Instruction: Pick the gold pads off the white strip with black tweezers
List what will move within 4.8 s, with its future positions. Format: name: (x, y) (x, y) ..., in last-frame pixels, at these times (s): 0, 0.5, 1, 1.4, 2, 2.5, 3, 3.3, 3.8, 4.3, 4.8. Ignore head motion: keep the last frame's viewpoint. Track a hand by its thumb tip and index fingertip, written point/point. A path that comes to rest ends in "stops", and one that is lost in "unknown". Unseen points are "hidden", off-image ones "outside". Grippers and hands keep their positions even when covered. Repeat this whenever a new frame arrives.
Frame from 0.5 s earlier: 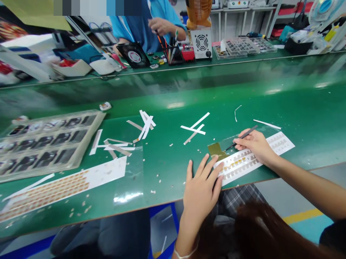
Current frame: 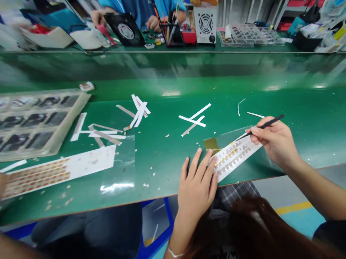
black tweezers: (261, 127) (235, 149) (232, 149) (232, 148) (232, 148) (233, 148) (237, 149) (235, 149) (235, 149) (234, 149) (247, 130)
white strip with gold pads: (242, 151) (248, 150) (248, 152) (248, 153) (249, 153) (249, 152) (250, 153) (250, 152) (249, 152) (249, 153) (248, 165)
left hand: (215, 176)/(219, 161) (225, 194)/(224, 177) (224, 193)/(224, 178) (224, 192)/(224, 178) (224, 193)/(224, 178) (224, 192)/(224, 178) (224, 194)/(223, 181) (224, 194)/(223, 181) (225, 194)/(223, 181) (223, 192)/(221, 176) (225, 189)/(221, 179)
right hand: (248, 133)/(256, 130) (228, 153)/(234, 147) (225, 152)/(232, 147) (224, 153)/(232, 147) (225, 153)/(233, 147) (226, 155)/(233, 148) (229, 157)/(237, 148) (227, 157)/(235, 149) (227, 157)/(235, 148) (226, 157)/(235, 148) (237, 136)/(246, 130)

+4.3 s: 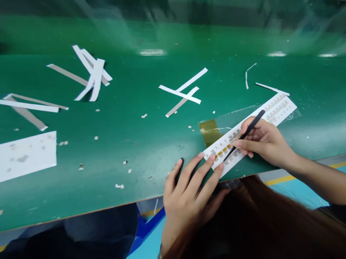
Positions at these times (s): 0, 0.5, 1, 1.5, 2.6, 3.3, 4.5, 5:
black tweezers: (244, 136) (270, 110) (249, 115) (251, 115) (248, 136) (248, 137) hidden hidden
white strip with gold pads: (249, 135) (249, 148) (258, 142) (259, 142) (250, 140) (250, 140) (250, 138) (231, 155)
left hand: (225, 185)/(223, 168) (227, 183)/(223, 171) (227, 178)/(227, 161) (225, 176)/(227, 161) (225, 185)/(226, 171) (225, 185)/(226, 171) (226, 183)/(221, 165) (220, 171)/(220, 153)
right hand: (233, 147)/(244, 134) (253, 119)/(265, 110) (240, 117)/(252, 111) (240, 118)/(252, 112) (237, 145)/(248, 135) (235, 147)/(248, 137) unknown

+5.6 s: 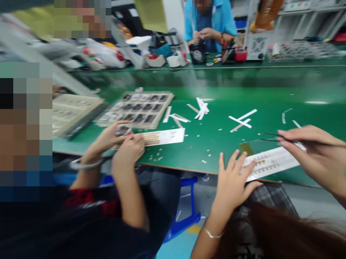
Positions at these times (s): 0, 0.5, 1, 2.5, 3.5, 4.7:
black tweezers: (289, 140) (272, 140) (273, 139) (290, 134) (279, 152) (280, 153)
white strip with gold pads: (273, 161) (283, 164) (285, 163) (275, 162) (275, 158) (276, 156)
left hand: (262, 184)/(258, 162) (260, 182)/(260, 164) (260, 182)/(260, 163) (260, 186)/(260, 169) (256, 186)/(261, 173) (254, 182)/(252, 171)
right hand: (282, 148)/(286, 141) (265, 140)/(269, 140) (265, 140)/(268, 140) (280, 137)/(285, 136) (269, 154)/(274, 156) (269, 157)/(274, 157)

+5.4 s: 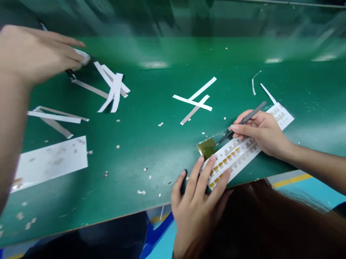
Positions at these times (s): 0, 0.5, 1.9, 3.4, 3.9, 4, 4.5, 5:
black tweezers: (241, 123) (240, 123) (260, 121) (255, 141) stops
right hand: (229, 127)/(235, 127) (228, 127)/(233, 126) (245, 127)/(252, 124) (243, 149)/(251, 145) stops

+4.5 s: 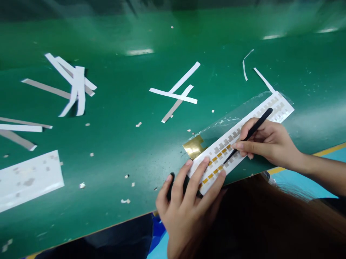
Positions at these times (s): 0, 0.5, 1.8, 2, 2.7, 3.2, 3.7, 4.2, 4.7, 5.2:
black tweezers: (248, 136) (248, 135) (247, 135) (264, 118) (230, 113) (229, 116) (261, 133) (260, 137) stops
right hand: (233, 150)/(243, 140) (234, 149)/(244, 138) (233, 148)/(243, 138) (244, 128)/(254, 123) (213, 121)/(223, 117) (213, 120)/(225, 115) (247, 143)/(255, 138) (243, 150)/(254, 144) stops

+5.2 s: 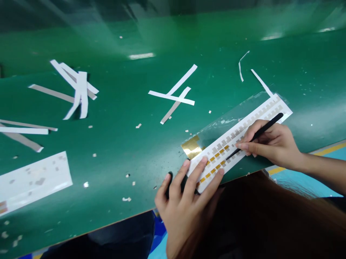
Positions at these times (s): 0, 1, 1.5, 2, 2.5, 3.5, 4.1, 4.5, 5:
black tweezers: (255, 136) (253, 136) (253, 136) (270, 107) (220, 109) (222, 111) (249, 125) (243, 131) (241, 131)
white strip with gold pads: (241, 142) (240, 142) (240, 141) (239, 141) (242, 142) (244, 141) (228, 140) stops
right hand: (238, 149)/(248, 144) (238, 148)/(246, 143) (237, 148)/(247, 143) (251, 116)/(261, 109) (206, 119)/(217, 111) (207, 117)/(219, 112) (238, 138)/(245, 129) (230, 145)/(240, 137) (229, 146)/(238, 138)

